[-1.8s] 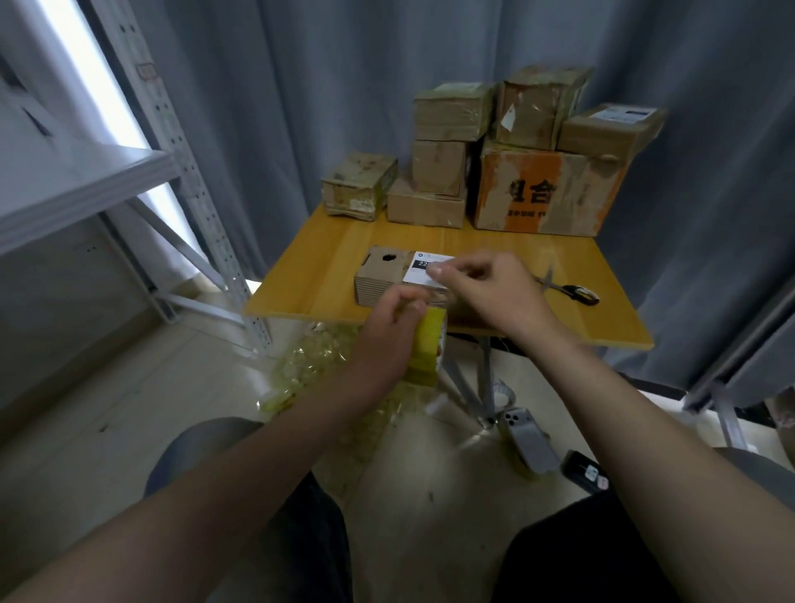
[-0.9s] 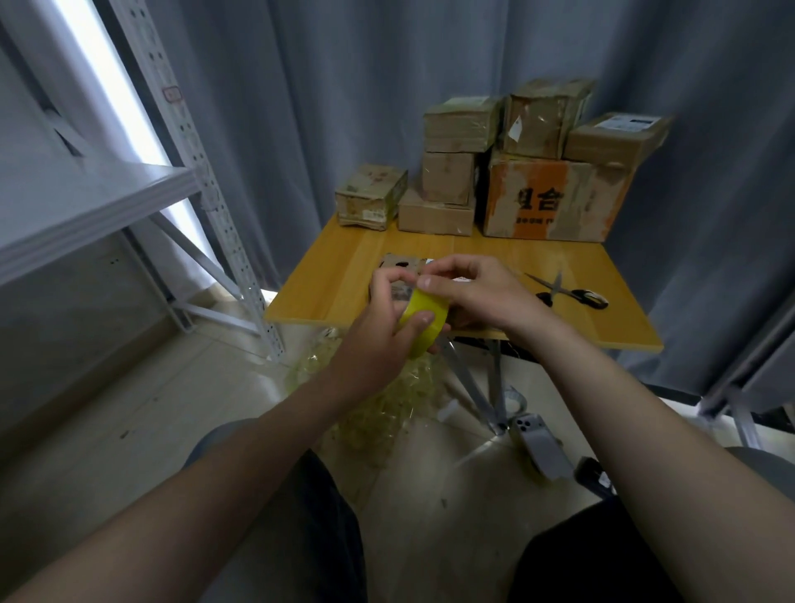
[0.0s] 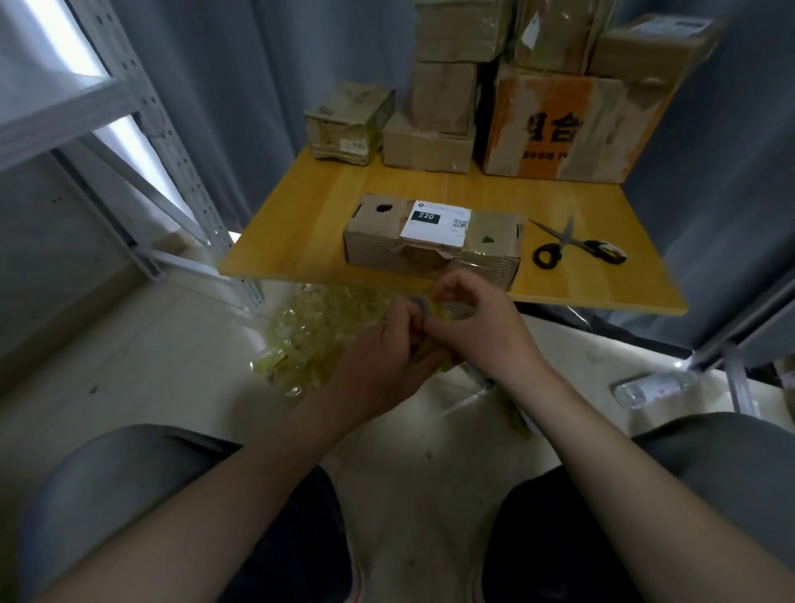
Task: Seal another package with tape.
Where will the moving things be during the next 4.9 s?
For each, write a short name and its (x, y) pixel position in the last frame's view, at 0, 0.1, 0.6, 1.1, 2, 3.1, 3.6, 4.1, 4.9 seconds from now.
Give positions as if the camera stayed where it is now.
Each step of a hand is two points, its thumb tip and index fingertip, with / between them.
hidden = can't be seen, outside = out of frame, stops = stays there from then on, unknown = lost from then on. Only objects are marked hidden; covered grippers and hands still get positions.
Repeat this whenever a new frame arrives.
yellow tape roll: (425, 326) (426, 324) (438, 313) (434, 311) (428, 315) (428, 319) (443, 301) (430, 301) (444, 295)
left hand: (447, 351)/(414, 330) (452, 348)/(416, 326) (463, 340)/(427, 325) (461, 338)/(427, 323) (466, 340)/(434, 336) (464, 341)/(433, 337) (442, 314)/(418, 295) (423, 285)/(407, 288) (419, 284)/(419, 276)
right hand: (420, 317)/(430, 298) (423, 313)/(435, 300) (438, 311)/(458, 319) (442, 307)/(456, 306) (441, 306)/(469, 281) (450, 310)/(481, 317) (463, 272)/(471, 277) (434, 302)/(420, 294) (430, 318)/(431, 291)

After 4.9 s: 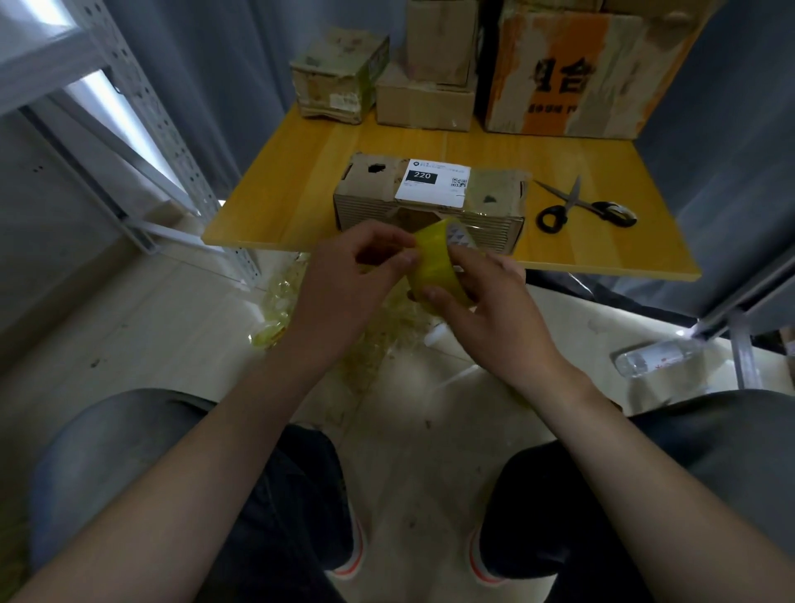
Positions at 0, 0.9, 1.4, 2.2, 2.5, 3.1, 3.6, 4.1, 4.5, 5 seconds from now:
yellow tape roll: (440, 261) (437, 272) (437, 277) (441, 278) (437, 280) (435, 284) (439, 287) (435, 303) (405, 332) (406, 309)
left hand: (412, 250)/(413, 241) (402, 268)/(389, 259) (397, 272)/(390, 263) (404, 276)/(400, 270) (399, 279)/(395, 282) (396, 282)/(390, 291) (403, 276)/(398, 274) (411, 285)/(410, 291) (399, 277)/(400, 282) (419, 277)/(384, 229)
right hand: (424, 287)/(426, 257) (419, 301)/(429, 298) (412, 304)/(423, 307) (419, 303)/(439, 312) (415, 311)/(428, 307) (410, 313)/(420, 311) (413, 308)/(427, 311) (412, 314)/(443, 322) (412, 296)/(436, 275) (426, 258)/(423, 264)

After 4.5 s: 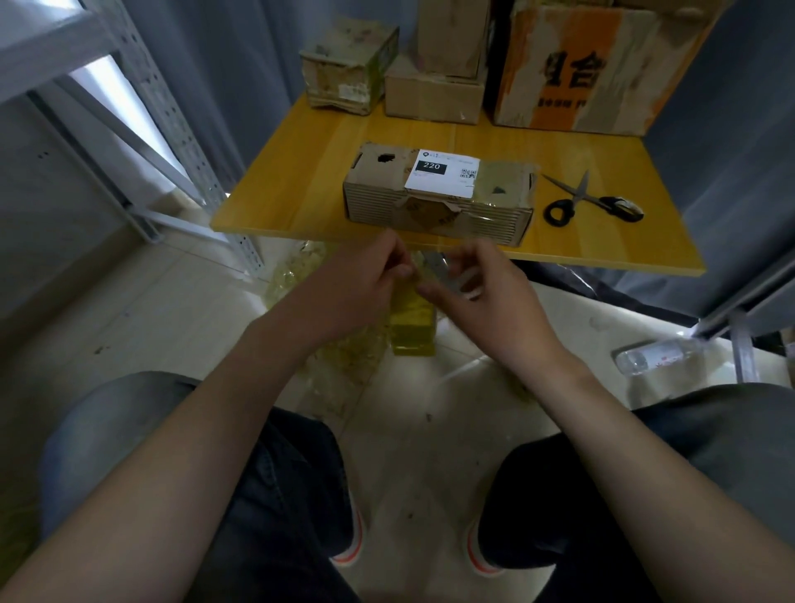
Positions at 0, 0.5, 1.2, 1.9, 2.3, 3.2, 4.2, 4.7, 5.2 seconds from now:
yellow tape roll: (412, 321) (416, 296) (410, 253) (370, 287) (357, 289) (358, 252) (362, 313) stops
long cardboard box with white 220 label: (440, 193) (440, 193) (440, 193) (440, 193) (440, 193) (440, 193) (434, 218) (433, 227) (424, 224)
left hand: (407, 266)/(408, 271) (429, 264)/(396, 216) (405, 182)/(400, 261) (380, 227)/(373, 284) (365, 208)/(360, 226) (385, 198)/(376, 212) (382, 234)/(385, 267) (382, 245)/(379, 278) (382, 246)/(381, 277)
right hand: (420, 284)/(444, 264) (436, 246)/(433, 252) (479, 144)/(470, 147) (518, 92)/(510, 94) (450, 38)/(443, 48) (409, 109)/(408, 118) (382, 118)/(393, 138) (376, 148)/(407, 171) (349, 169)/(356, 165)

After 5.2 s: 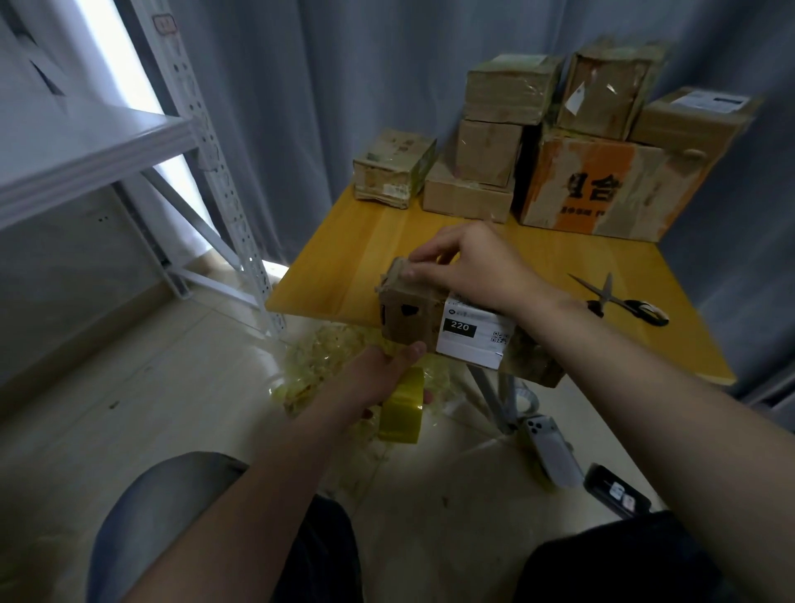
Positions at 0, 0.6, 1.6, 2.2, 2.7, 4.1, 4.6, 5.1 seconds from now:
yellow tape roll: (401, 405) (403, 386) (419, 365) (448, 381) (462, 381) (461, 330) (461, 299) (400, 226)
long cardboard box with white 220 label: (470, 323) (482, 297) (473, 293) (499, 291) (491, 296) (470, 274) (471, 266) (442, 266)
left hand: (426, 337)/(421, 364) (425, 318)/(429, 330) (430, 302)/(435, 319) (454, 372)/(450, 352) (409, 370)/(432, 292) (427, 306)/(437, 262) (412, 280)/(432, 259) (422, 301)/(383, 219)
right hand: (405, 272)/(409, 266) (418, 237)/(428, 236) (409, 283)/(423, 265) (444, 347)/(446, 380) (457, 359)/(449, 373) (460, 294)/(454, 326) (474, 270)/(459, 282) (408, 215)/(407, 237)

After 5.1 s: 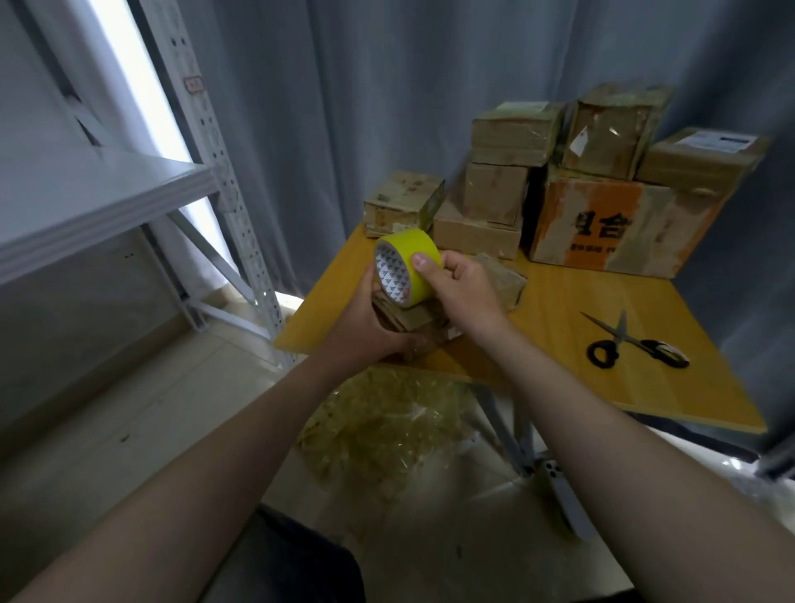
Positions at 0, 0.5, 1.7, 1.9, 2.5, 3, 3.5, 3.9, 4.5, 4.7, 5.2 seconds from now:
yellow tape roll: (407, 267) (460, 330) (470, 387) (480, 364) (473, 329) (478, 374) (474, 389) (474, 380) (453, 317) (445, 305) (464, 373)
long cardboard box with white 220 label: (450, 306) (445, 300) (464, 304) (473, 302) (462, 287) (453, 299) (458, 303) (470, 306) (471, 300) (473, 301) (480, 305)
left hand: (430, 342)/(391, 259) (427, 336)/(389, 269) (426, 322)/(440, 291) (426, 306)/(436, 285) (430, 342)/(413, 268) (419, 326)/(418, 273) (419, 324)/(430, 282) (419, 317)/(423, 287) (407, 286)/(416, 308) (408, 283)/(408, 302) (397, 278)/(402, 292)
right hand: (415, 257)/(415, 278) (452, 271)/(456, 319) (476, 345)/(459, 377) (493, 331)/(479, 351) (486, 303)/(474, 311) (470, 332)/(466, 355) (469, 339)/(467, 375) (488, 364)/(475, 371) (457, 270)/(455, 307) (448, 280)/(448, 315) (452, 323)/(459, 367)

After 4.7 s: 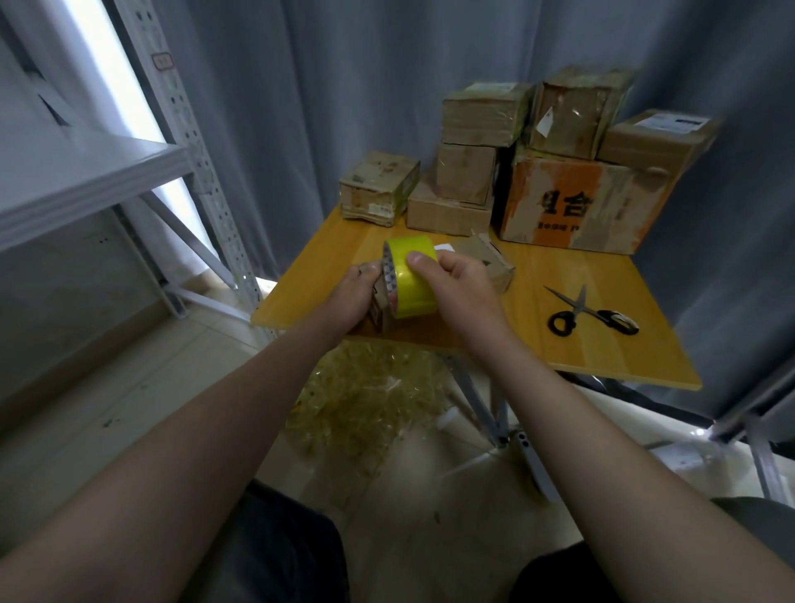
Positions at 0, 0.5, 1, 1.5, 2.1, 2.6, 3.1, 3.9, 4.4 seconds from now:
yellow tape roll: (410, 276) (428, 338) (428, 372) (440, 437) (433, 508) (447, 380) (467, 365) (486, 315) (440, 328)
long cardboard box with white 220 label: (442, 276) (449, 280) (450, 286) (453, 286) (454, 286) (458, 285) (455, 289) (420, 282) (420, 282)
left hand: (379, 260)/(382, 279) (370, 254)/(376, 270) (406, 259)/(389, 263) (406, 264)/(405, 264) (409, 262)/(388, 254) (417, 304)/(424, 265) (410, 308)/(413, 285) (478, 330)/(469, 336) (449, 309)/(441, 316)
right hand: (412, 252)/(413, 285) (415, 291)/(424, 334) (423, 332)/(419, 365) (432, 395)/(439, 412) (416, 470)/(424, 502) (447, 345)/(447, 366) (469, 333)/(466, 351) (486, 308)/(480, 302) (472, 292)/(474, 296)

